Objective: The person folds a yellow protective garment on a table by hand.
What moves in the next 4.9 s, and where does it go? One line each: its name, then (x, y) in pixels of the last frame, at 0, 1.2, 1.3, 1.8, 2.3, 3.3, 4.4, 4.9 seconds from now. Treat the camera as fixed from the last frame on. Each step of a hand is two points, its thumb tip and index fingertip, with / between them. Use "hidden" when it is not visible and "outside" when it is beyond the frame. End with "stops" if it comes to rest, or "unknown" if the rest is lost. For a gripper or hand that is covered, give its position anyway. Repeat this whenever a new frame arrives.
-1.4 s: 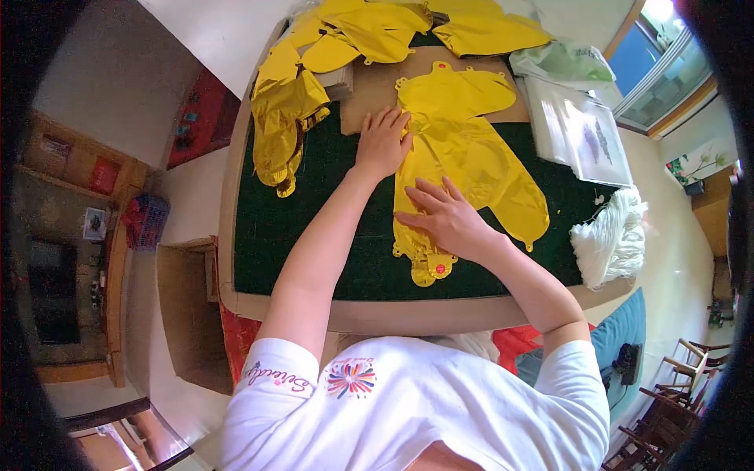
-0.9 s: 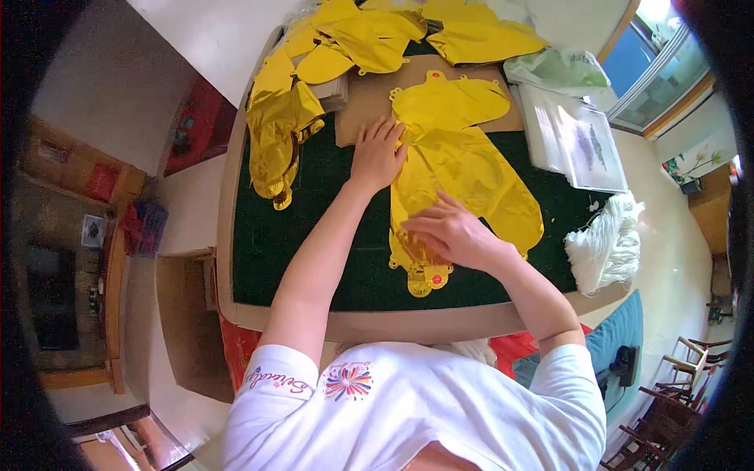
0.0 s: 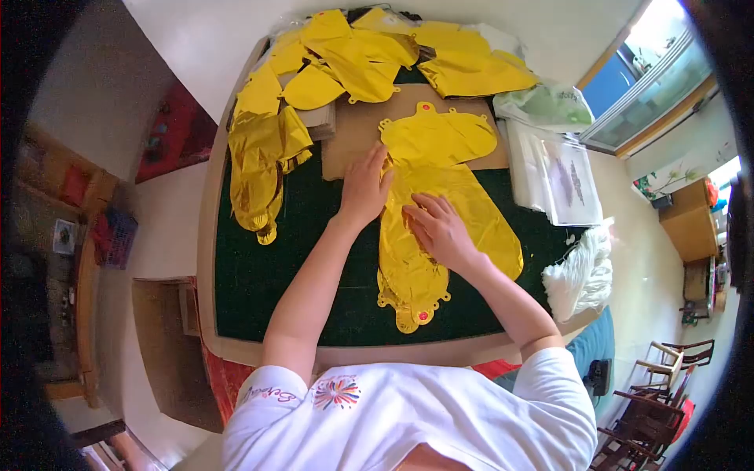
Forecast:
left hand: (390, 171)/(384, 147) (404, 173)/(401, 150) (405, 172)/(401, 150) (404, 174)/(400, 150) (405, 174)/(399, 151) (405, 172)/(402, 144) (404, 169)/(396, 146) (415, 166)/(407, 144)
right hand: (417, 223)/(410, 207) (473, 130)/(486, 125) (476, 124)/(486, 120) (458, 122)/(457, 116) (443, 137)/(441, 126) (427, 140)/(425, 123) (415, 145)/(412, 125) (444, 135)/(442, 117)

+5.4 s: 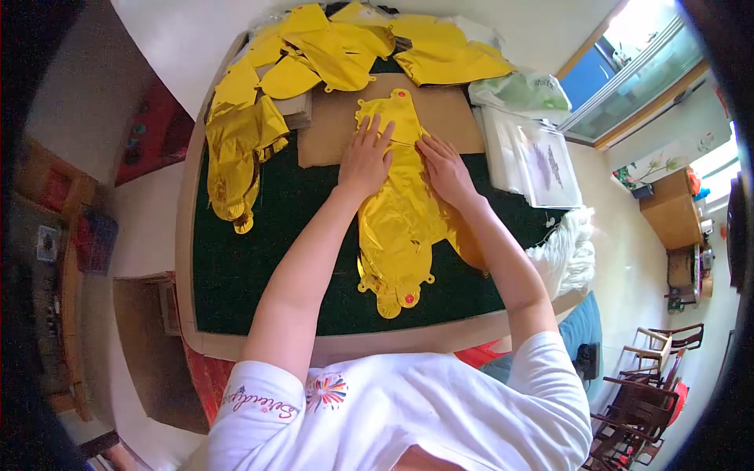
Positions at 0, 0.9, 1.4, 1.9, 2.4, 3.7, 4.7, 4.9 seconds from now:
right hand: (429, 160)/(422, 142) (467, 205)/(475, 187) (426, 153)/(426, 131) (420, 160)/(417, 141) (469, 195)/(481, 190) (442, 165)/(437, 150) (414, 173)/(412, 153) (413, 174)/(412, 153)

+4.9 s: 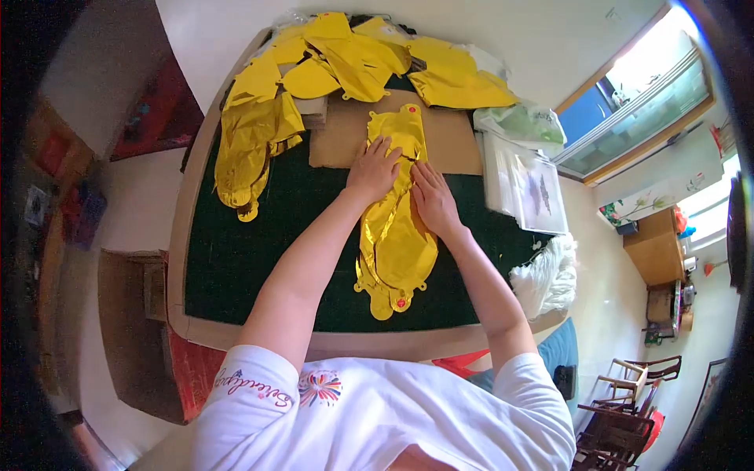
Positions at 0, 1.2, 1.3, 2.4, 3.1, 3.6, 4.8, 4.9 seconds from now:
left hand: (397, 165)/(397, 148) (394, 156)/(393, 136) (397, 165)/(396, 149) (377, 228)/(369, 205) (374, 232)/(370, 207) (373, 225)/(359, 221) (404, 266)/(421, 249) (405, 267)/(420, 253)

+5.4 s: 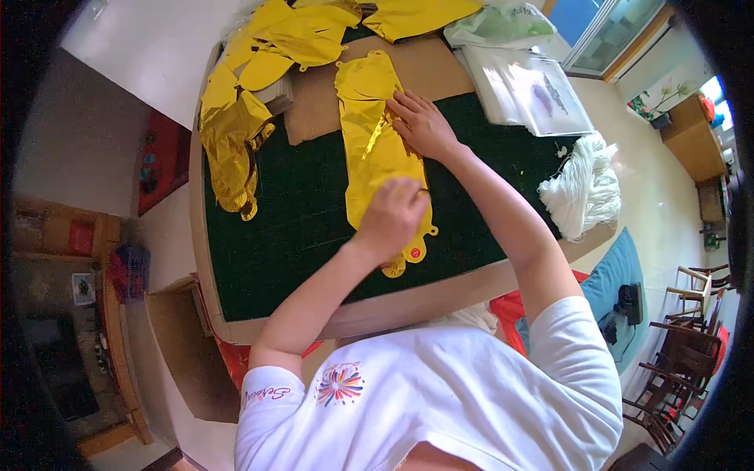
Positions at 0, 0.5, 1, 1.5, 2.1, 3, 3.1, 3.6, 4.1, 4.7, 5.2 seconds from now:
left hand: (419, 206)/(423, 191) (429, 242)/(434, 226) (422, 211)/(426, 191) (424, 212)/(427, 192) (424, 214)/(419, 187) (379, 181)/(358, 188) (384, 182)/(370, 184) (381, 209)/(370, 172) unknown
right hand: (396, 122)/(392, 100) (394, 121)/(391, 99) (395, 121)/(391, 101) (394, 121)/(388, 99) (402, 137)/(396, 113) (421, 185)/(404, 170) (422, 184)/(405, 169) (421, 185)/(404, 168) (416, 194)/(397, 176) (413, 214)/(390, 198) unknown

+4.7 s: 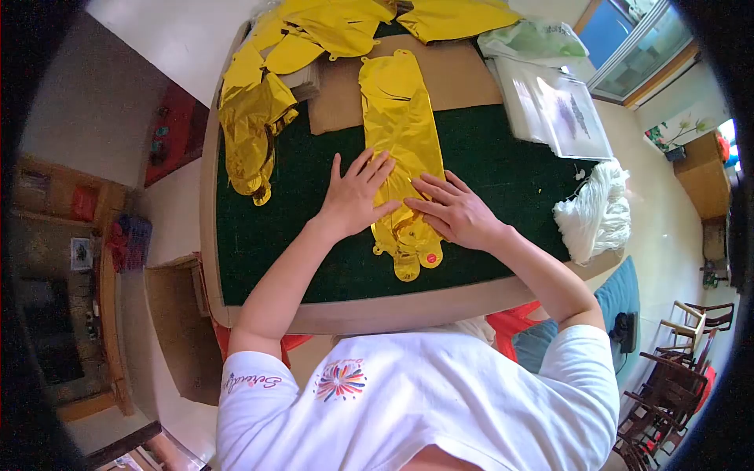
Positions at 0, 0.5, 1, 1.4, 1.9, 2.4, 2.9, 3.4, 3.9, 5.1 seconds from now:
gold foil balloon: (403, 157) (404, 157) (404, 158) (402, 163) (401, 183) (393, 155) (386, 152) (387, 150) (386, 151) (392, 146)
left hand: (394, 203)/(389, 160) (392, 224)/(390, 160) (378, 199)/(396, 185) (384, 215)/(395, 199) (384, 241)/(396, 229) (385, 196)/(386, 191) (385, 193)/(389, 188) (376, 185)/(378, 184) (364, 193)/(352, 174) (396, 215)/(400, 194)

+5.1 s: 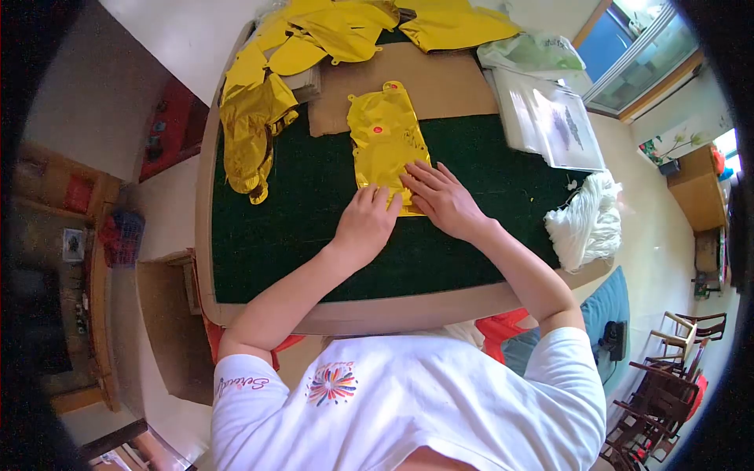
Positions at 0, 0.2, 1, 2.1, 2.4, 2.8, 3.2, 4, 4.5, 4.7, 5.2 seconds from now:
gold foil balloon: (390, 151) (390, 148) (401, 172) (401, 179) (399, 180) (398, 182) (397, 183) (397, 160) (396, 146) stops
left hand: (390, 218)/(396, 198) (380, 208)/(390, 191) (362, 209)/(375, 188) (351, 211)/(364, 193) (343, 201)/(357, 183) (359, 207)/(365, 187) (363, 206)/(362, 195) (365, 205)/(370, 189) (367, 158)/(363, 166) stops
right hand: (416, 201)/(405, 175) (419, 201)/(407, 173) (430, 213)/(410, 194) (430, 211)/(412, 192) (429, 212)/(410, 194) (428, 213)/(408, 194) (427, 215)/(409, 194) (435, 187)/(424, 179) (421, 143)/(426, 151) (420, 143)/(426, 152) (397, 152)/(394, 130)

